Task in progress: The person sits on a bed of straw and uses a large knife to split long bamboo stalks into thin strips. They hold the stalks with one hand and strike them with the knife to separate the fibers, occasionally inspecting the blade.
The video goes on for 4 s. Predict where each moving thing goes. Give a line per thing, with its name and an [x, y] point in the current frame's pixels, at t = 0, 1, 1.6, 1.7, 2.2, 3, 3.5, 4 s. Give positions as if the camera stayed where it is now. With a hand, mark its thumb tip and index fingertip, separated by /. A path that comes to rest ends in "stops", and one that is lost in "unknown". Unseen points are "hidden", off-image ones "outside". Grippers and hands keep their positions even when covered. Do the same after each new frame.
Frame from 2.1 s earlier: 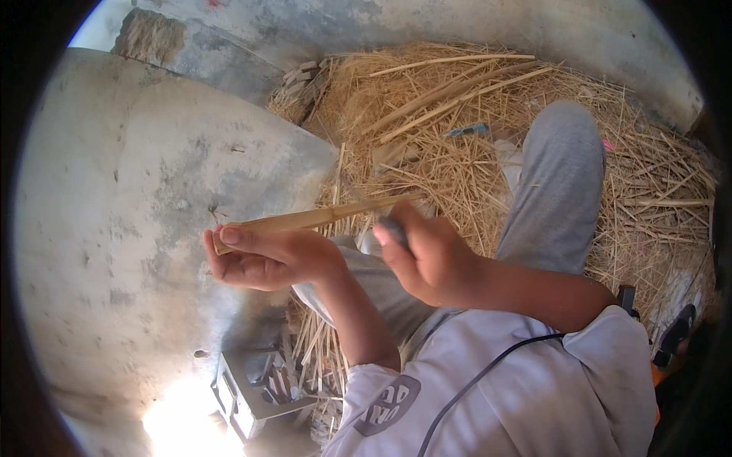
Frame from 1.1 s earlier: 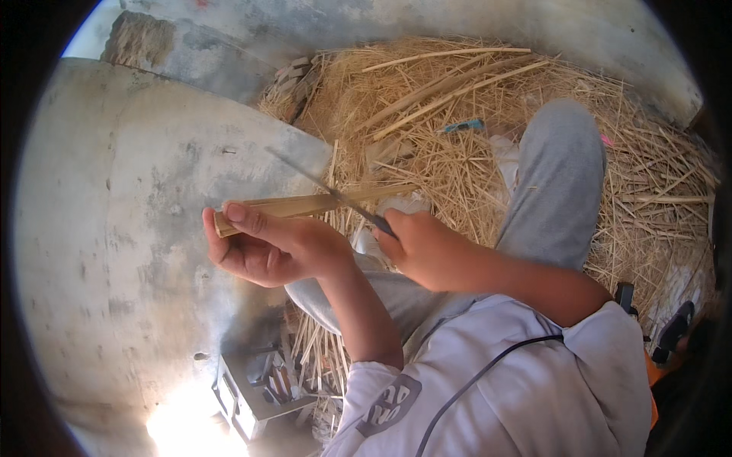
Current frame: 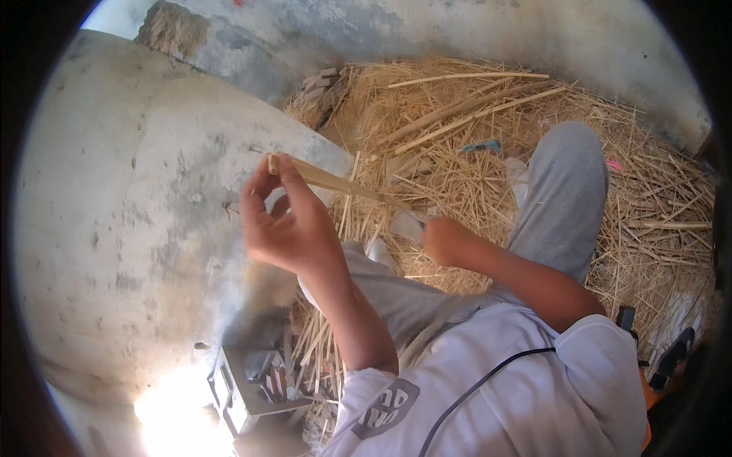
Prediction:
long bamboo strip: [334, 183] [305, 227] [295, 239] [295, 238] [293, 235] [298, 230] [304, 221] [305, 209]
large black knife: [403, 210] [356, 225] [336, 157] [343, 224] [335, 224] [343, 220] [341, 213] [319, 219]
left hand: [275, 164]/[264, 167] [231, 218]/[257, 241] [245, 222]/[239, 258] [247, 224]/[241, 258] [245, 218]/[238, 249] [257, 203]/[247, 234] [253, 197]/[242, 227] [244, 185]/[232, 213]
right hand: [408, 233]/[421, 235] [386, 247]/[395, 252] [356, 227]/[366, 230] [364, 242]/[375, 245] [360, 248]/[375, 251] [361, 238]/[375, 246] [361, 232]/[375, 238] [369, 233]/[381, 238]

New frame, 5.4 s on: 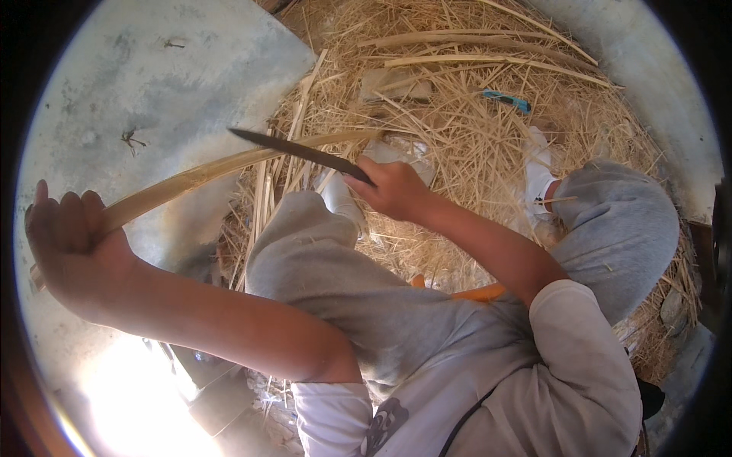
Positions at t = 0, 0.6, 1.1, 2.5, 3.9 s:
long bamboo strip: [206, 173] [213, 174] hidden [253, 269] outside
large black knife: [307, 153] [380, 177] [428, 195] [421, 185] [337, 241]
left hand: [50, 190]/[57, 229] [37, 224]/[47, 225] unknown
right hand: [361, 178]/[371, 171] [393, 170]/[402, 177] [422, 204]/[433, 219] [436, 208]/[445, 214] [367, 299]/[381, 292]

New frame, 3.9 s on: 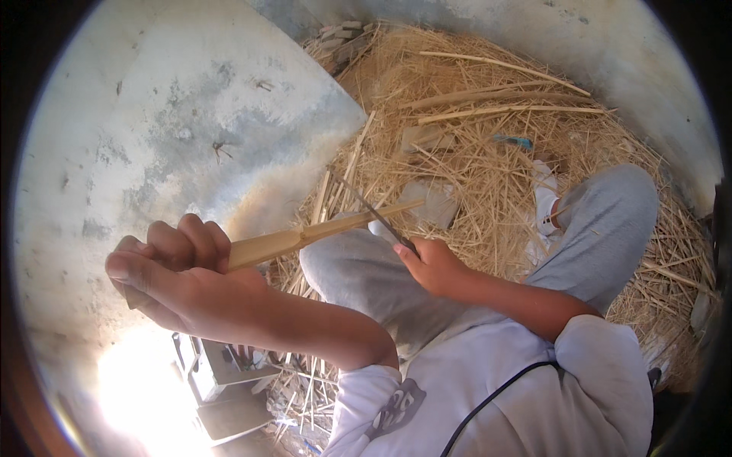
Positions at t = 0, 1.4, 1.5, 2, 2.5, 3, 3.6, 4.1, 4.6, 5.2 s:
long bamboo strip: [288, 240] [314, 194] [317, 187] [351, 182] [383, 187] [348, 172] [331, 142] [319, 151] [371, 134] [395, 103]
large black knife: [375, 213] [374, 171] [485, 131] [392, 179] [416, 148] [385, 136] [379, 181] [404, 188] [449, 100] [514, 72]
left hand: [98, 258]/[153, 263] [102, 229]/[165, 192] [102, 217]/[183, 181] [172, 202]/[249, 174] [285, 185]/[325, 175] [245, 180]/[286, 168] [238, 128]/[280, 129] [230, 132]/[270, 127] [158, 96]/[244, 88] [252, 27]/[304, 46]
right hand: [392, 253]/[404, 261] [419, 243]/[413, 258] [432, 245]/[421, 262] [429, 217]/[435, 246] [449, 194]/[448, 233] [426, 194]/[422, 227] [387, 192]/[393, 217] [411, 201]/[423, 225] [463, 136]/[470, 171] [522, 135]/[506, 171]

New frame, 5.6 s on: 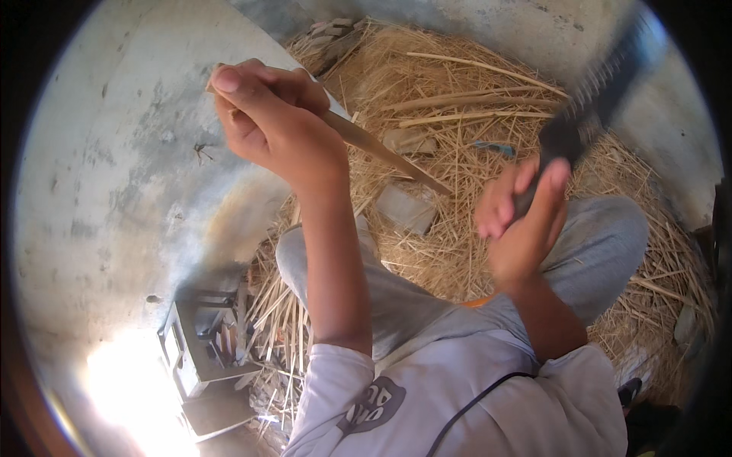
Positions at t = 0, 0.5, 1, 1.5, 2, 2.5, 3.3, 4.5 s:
long bamboo strip: [352, 134] [410, 158] [370, 171] [395, 164] [391, 154] [368, 150] [332, 160] [311, 210]
large black knife: [589, 109] [467, 187] [421, 188] [442, 158] [411, 203] [406, 191] [401, 182] [460, 194]
left hand: [218, 69]/[276, 81] [276, 57]/[335, 79] [233, 121]/[296, 122] [279, 117]/[334, 123] [243, 115]/[304, 120] [189, 135]/[248, 134] [167, 148]/[199, 149] [151, 285]/[173, 277]
right hand: [527, 164]/[495, 200] [496, 204]/[479, 235] [455, 215]/[451, 256] [474, 200]/[469, 236] [429, 210]/[431, 246] [420, 206]/[415, 229] [418, 208]/[423, 221] [467, 208]/[473, 229]

